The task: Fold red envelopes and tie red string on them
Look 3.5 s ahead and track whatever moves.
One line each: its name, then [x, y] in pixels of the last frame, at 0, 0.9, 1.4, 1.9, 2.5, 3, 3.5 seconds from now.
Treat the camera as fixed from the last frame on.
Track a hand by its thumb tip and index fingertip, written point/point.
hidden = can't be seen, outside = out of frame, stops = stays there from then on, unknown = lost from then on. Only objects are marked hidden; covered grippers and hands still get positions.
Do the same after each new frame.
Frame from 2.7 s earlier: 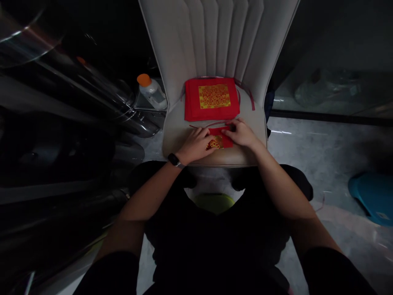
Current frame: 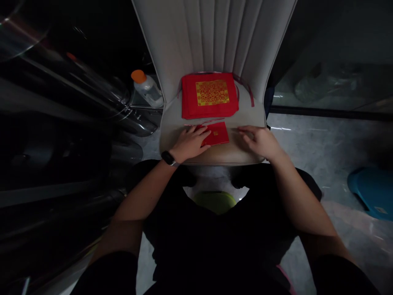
left hand: [209, 146]/[212, 132] [208, 145]/[210, 130] [209, 147]/[211, 126] [201, 141]/[204, 131] [195, 135]/[197, 125] [210, 149]/[205, 141] [206, 143]/[204, 137]
right hand: [238, 137]/[233, 132] [216, 163]/[221, 145] [214, 142]/[216, 128] unknown

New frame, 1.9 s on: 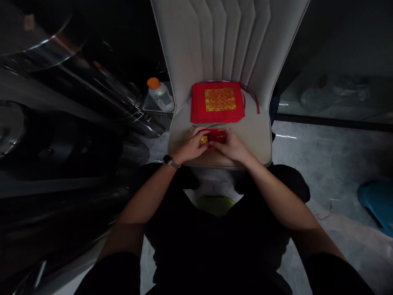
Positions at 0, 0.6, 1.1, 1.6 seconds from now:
left hand: [207, 143]/[210, 134] [202, 138]/[204, 129] [215, 152]/[211, 144] [212, 146]/[210, 140]

